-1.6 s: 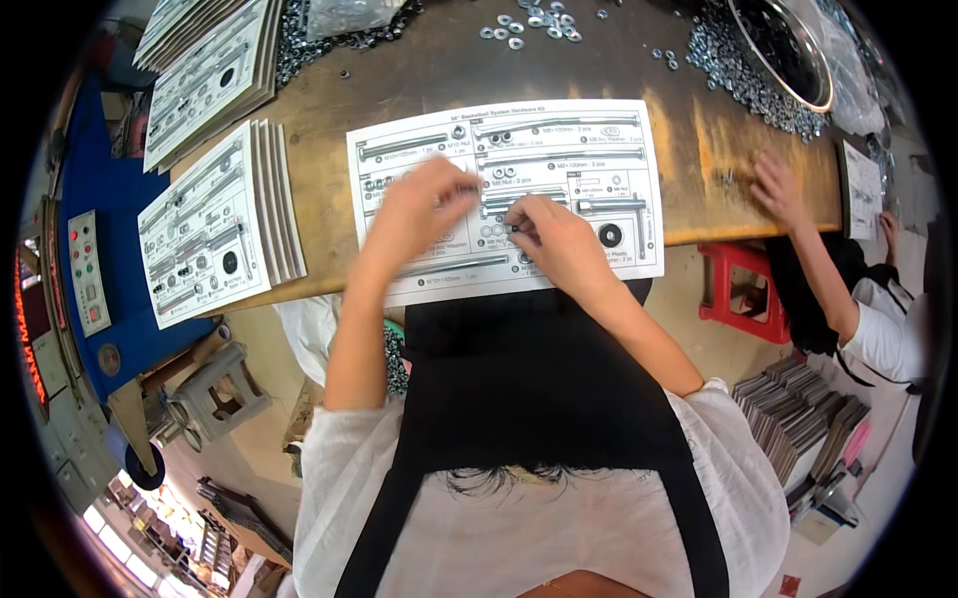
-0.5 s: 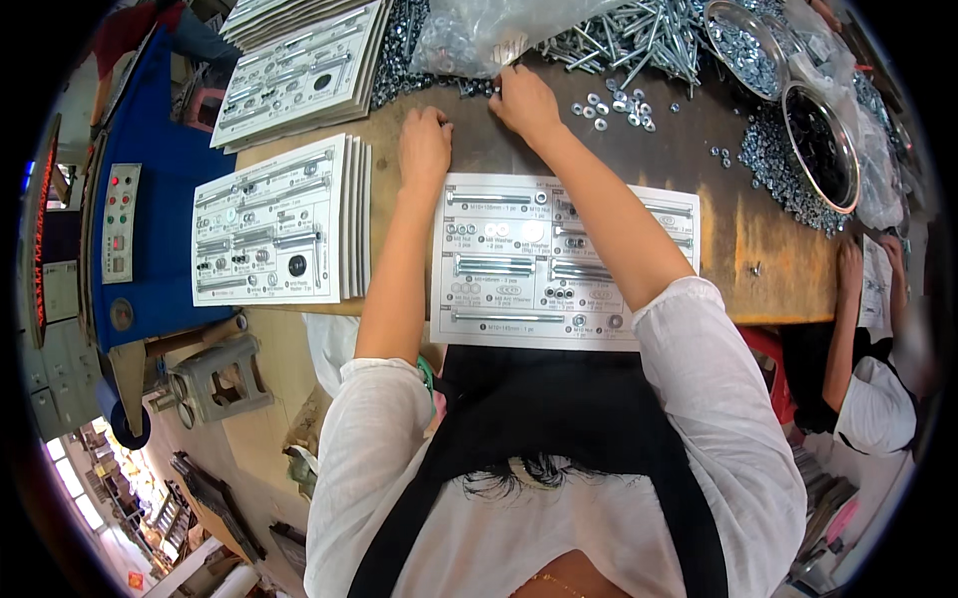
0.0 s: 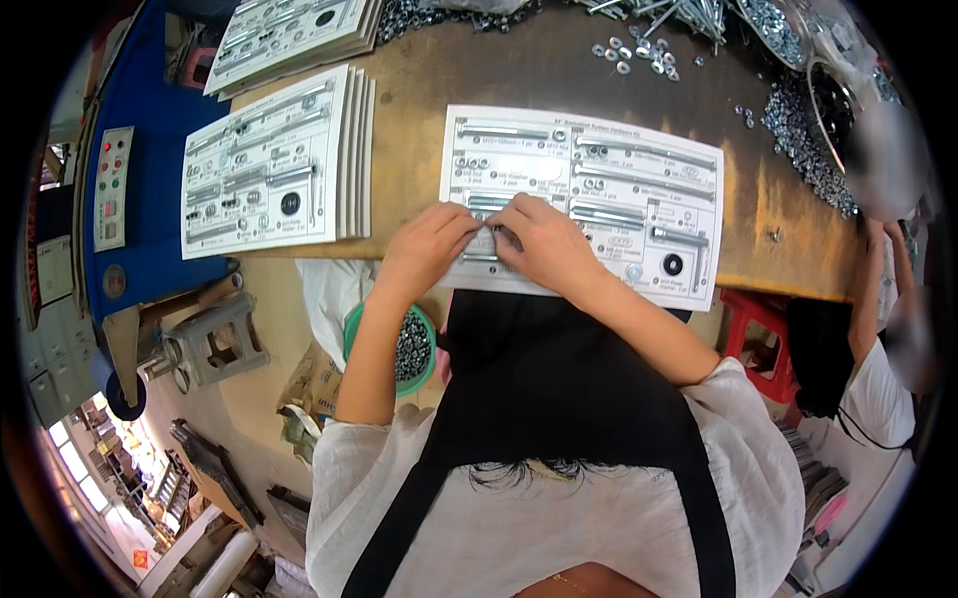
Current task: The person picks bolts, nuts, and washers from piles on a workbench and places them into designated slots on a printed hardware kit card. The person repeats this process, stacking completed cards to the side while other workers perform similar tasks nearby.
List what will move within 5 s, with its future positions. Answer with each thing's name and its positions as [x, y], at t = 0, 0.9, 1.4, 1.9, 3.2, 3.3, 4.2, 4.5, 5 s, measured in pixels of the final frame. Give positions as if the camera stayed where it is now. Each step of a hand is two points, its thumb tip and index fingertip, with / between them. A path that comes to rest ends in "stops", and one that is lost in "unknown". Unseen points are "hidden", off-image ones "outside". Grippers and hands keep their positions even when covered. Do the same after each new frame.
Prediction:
left hand: [470, 234]/[472, 221] [420, 222]/[423, 214] [468, 205]/[474, 195] [448, 214]/[451, 205] [468, 209]/[469, 199] [476, 209]/[479, 199] [566, 139]/[566, 127] [562, 130]/[560, 120] [491, 160]/[493, 153]
right hand: [503, 235]/[496, 222] [764, 192]/[764, 187] [770, 216]/[768, 219] [669, 214]/[671, 210] [682, 222]/[689, 207] [681, 222]/[688, 207] [721, 164]/[721, 149] [812, 105]/[826, 102] [817, 111]/[820, 99]

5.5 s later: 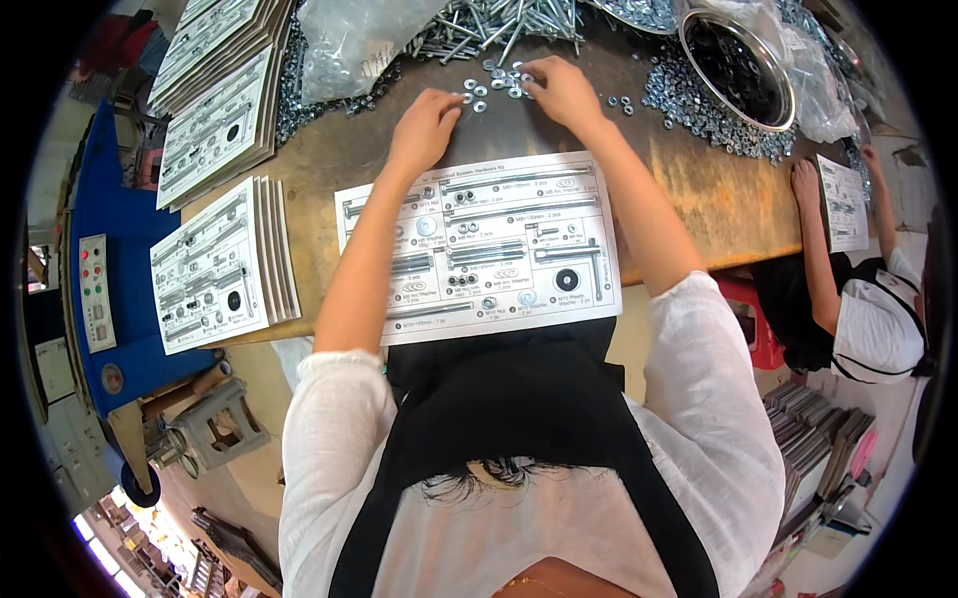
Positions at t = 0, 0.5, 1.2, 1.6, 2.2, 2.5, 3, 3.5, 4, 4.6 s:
few small silver washers: hidden hidden hidden hidden [467, 128] [460, 142] [566, 170] [564, 181] hidden hidden
left hand: [455, 113]/[459, 101] [481, 134]/[475, 117] [483, 120]/[475, 112] [465, 147]/[460, 136] [468, 141]/[463, 127] [462, 152]/[454, 139] [570, 189]/[556, 173] [498, 124]/[480, 121] [477, 140]/[471, 136] [480, 138]/[478, 126]
right hand: [529, 85]/[523, 68] [526, 137]/[519, 106] [520, 117]/[525, 111] [505, 126]/[505, 116] [487, 147]/[495, 133] [497, 135]/[502, 122] [616, 166]/[610, 159] [561, 138]/[556, 127] [507, 129]/[510, 117] [506, 124]/[500, 121]

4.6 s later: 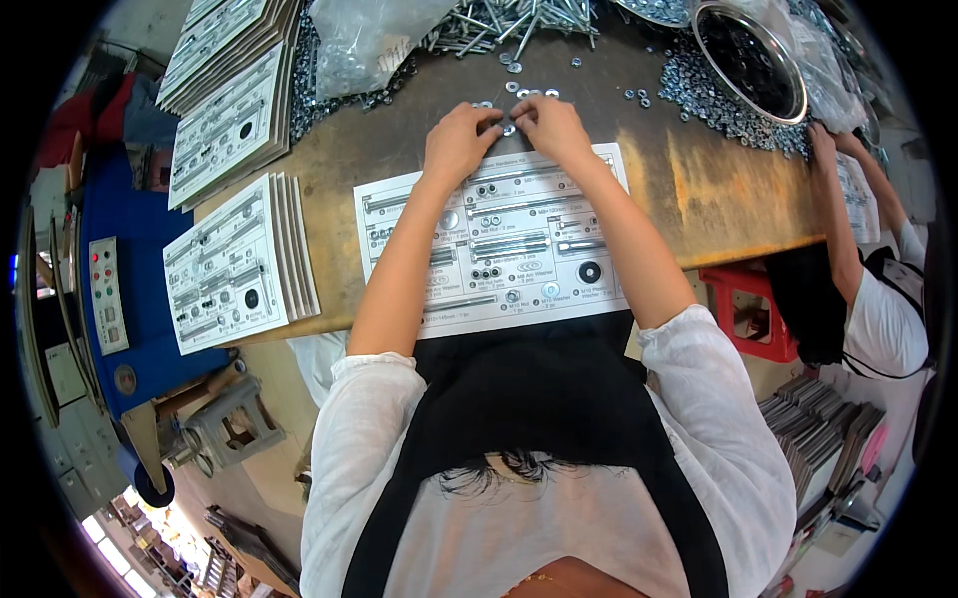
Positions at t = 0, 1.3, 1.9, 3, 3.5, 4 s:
few small silver washers: [498, 126] [525, 266] stops
left hand: [495, 132]/[492, 120] [525, 271]/[518, 257] [468, 119]/[464, 108] [442, 119]/[447, 115] [452, 119]/[447, 112] [466, 126]/[457, 115]
right hand: [520, 117]/[514, 114] [574, 188]/[565, 177] [483, 109]/[485, 103] [470, 118]/[466, 116] [477, 111]/[477, 105] [477, 112]/[481, 110]

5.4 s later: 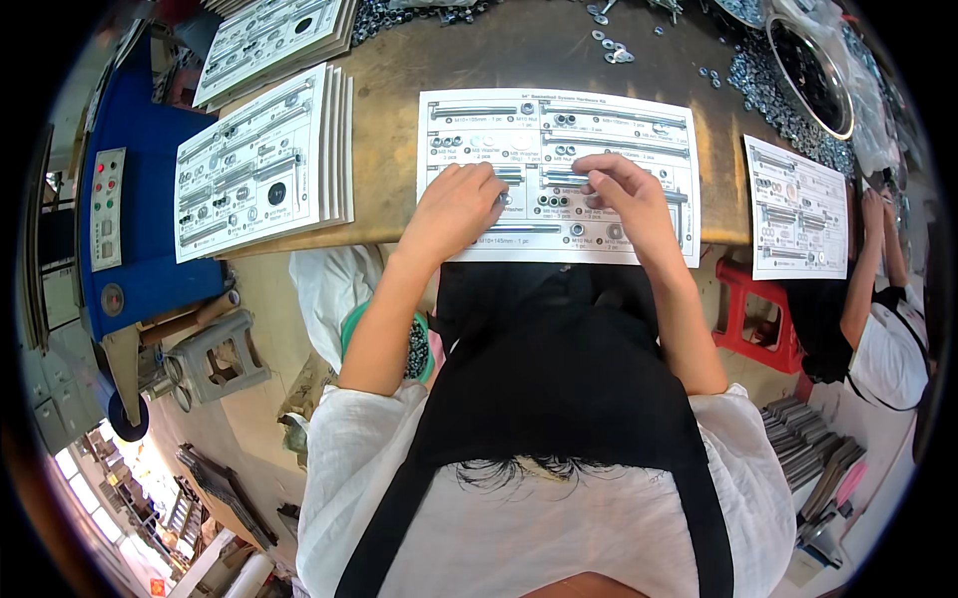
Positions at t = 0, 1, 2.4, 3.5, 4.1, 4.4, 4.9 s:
printed hardware kit card: [558, 176] [561, 171] [255, 170] [234, 165] stops
printed hardware kit card: [796, 212] [796, 212] [796, 212] [779, 198] [734, 211] [658, 201] [567, 176]
left hand: [501, 208]/[500, 195] [437, 249]/[429, 208] [180, 257]/[178, 227] [568, 163]/[602, 161] [656, 254]/[653, 268] [551, 258]/[547, 277] [423, 243]/[424, 264]
right hand: [592, 174]/[575, 166] [703, 166]/[694, 148] [322, 112]/[323, 106] [797, 260]/[799, 253] [744, 276]/[752, 271] [678, 275]/[690, 256] [597, 276]/[580, 269]

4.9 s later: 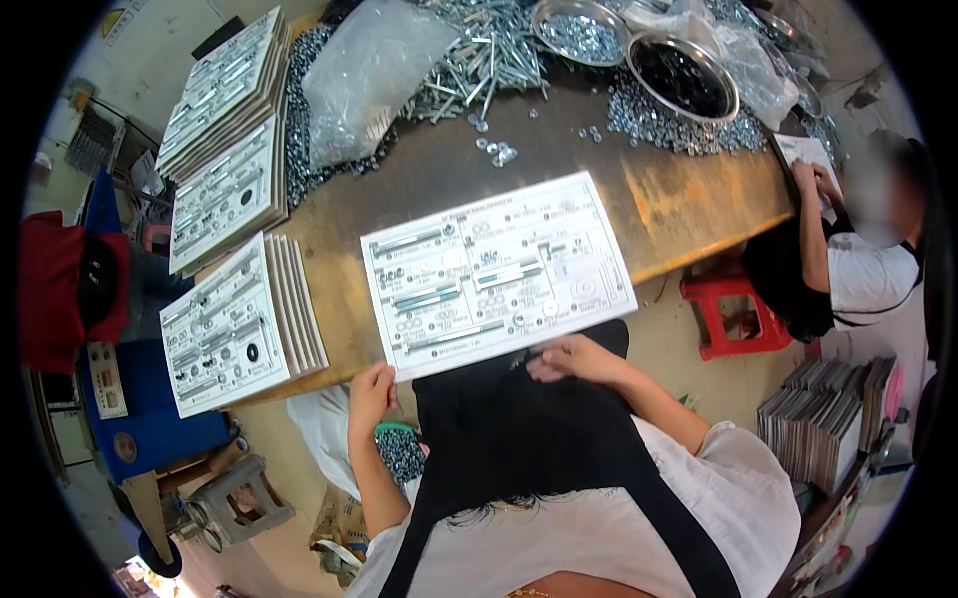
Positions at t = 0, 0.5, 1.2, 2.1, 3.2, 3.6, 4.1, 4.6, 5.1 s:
long steel bolt: hidden hidden [514, 104] [535, 227] stops
long steel bolt: hidden hidden hidden hidden hidden hidden [552, 153] [530, 207] [532, 206]
left hand: [391, 367]/[396, 385] [358, 333]/[364, 340] [411, 293]/[413, 276] [503, 238]/[506, 228] [498, 242]/[504, 234] [499, 180]/[514, 146] [486, 188]/[486, 166] [498, 220]/[504, 211] [504, 215]/[502, 192]
right hand: [544, 354]/[531, 353] [538, 89]/[531, 71] [541, 109]/[534, 99] [552, 232]/[541, 224] [557, 102]/[559, 93] [514, 177]/[509, 164] [556, 147]/[536, 149] [550, 210]/[540, 202] [574, 133]/[564, 120]

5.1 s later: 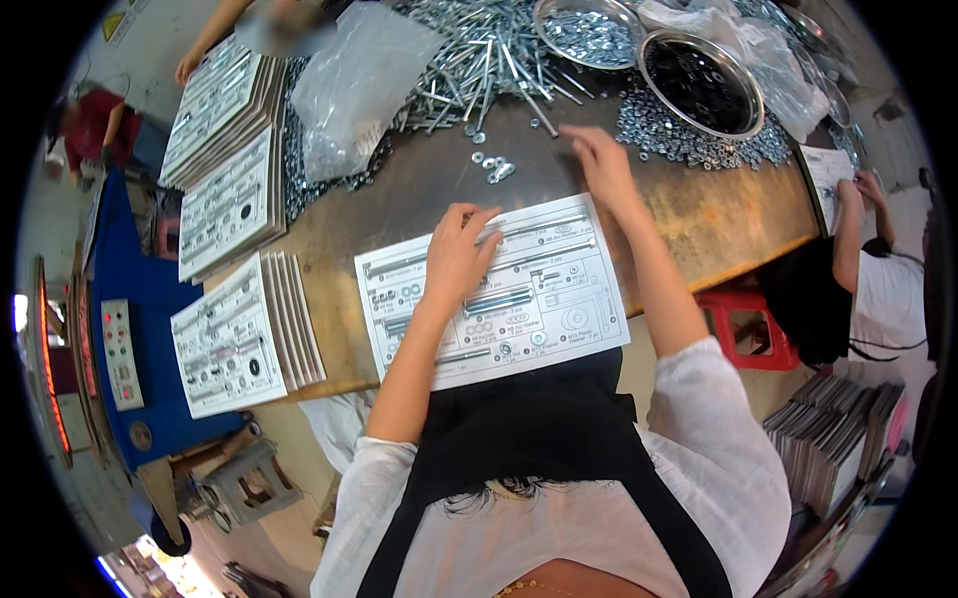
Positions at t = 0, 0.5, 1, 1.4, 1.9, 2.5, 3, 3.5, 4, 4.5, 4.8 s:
silver tube socket wrench: hidden hidden [582, 107] [549, 158] [575, 292] [582, 294] [572, 294] stops
black plastic washer: hidden hidden hidden hidden hidden hidden hidden [689, 88] [560, 294] [576, 314] [579, 315]
left hand: [496, 237]/[495, 212] [453, 259]/[458, 243] [456, 279]/[465, 267] [489, 243]/[500, 232] [573, 300]/[564, 293] [559, 307]/[564, 289] [527, 290]/[535, 279] [471, 297]/[476, 288] [472, 285]/[471, 257] [368, 335]/[377, 326] [375, 318]/[382, 311]
right hand: [577, 144]/[565, 129] [532, 61]/[536, 65] [591, 114]/[592, 108] [567, 180]/[568, 170] [581, 309]/[585, 292] [596, 307]/[607, 295] [677, 85]/[683, 87] [688, 89]/[687, 86] [572, 289]/[565, 276] [583, 309]/[585, 300] [589, 303]/[590, 298]

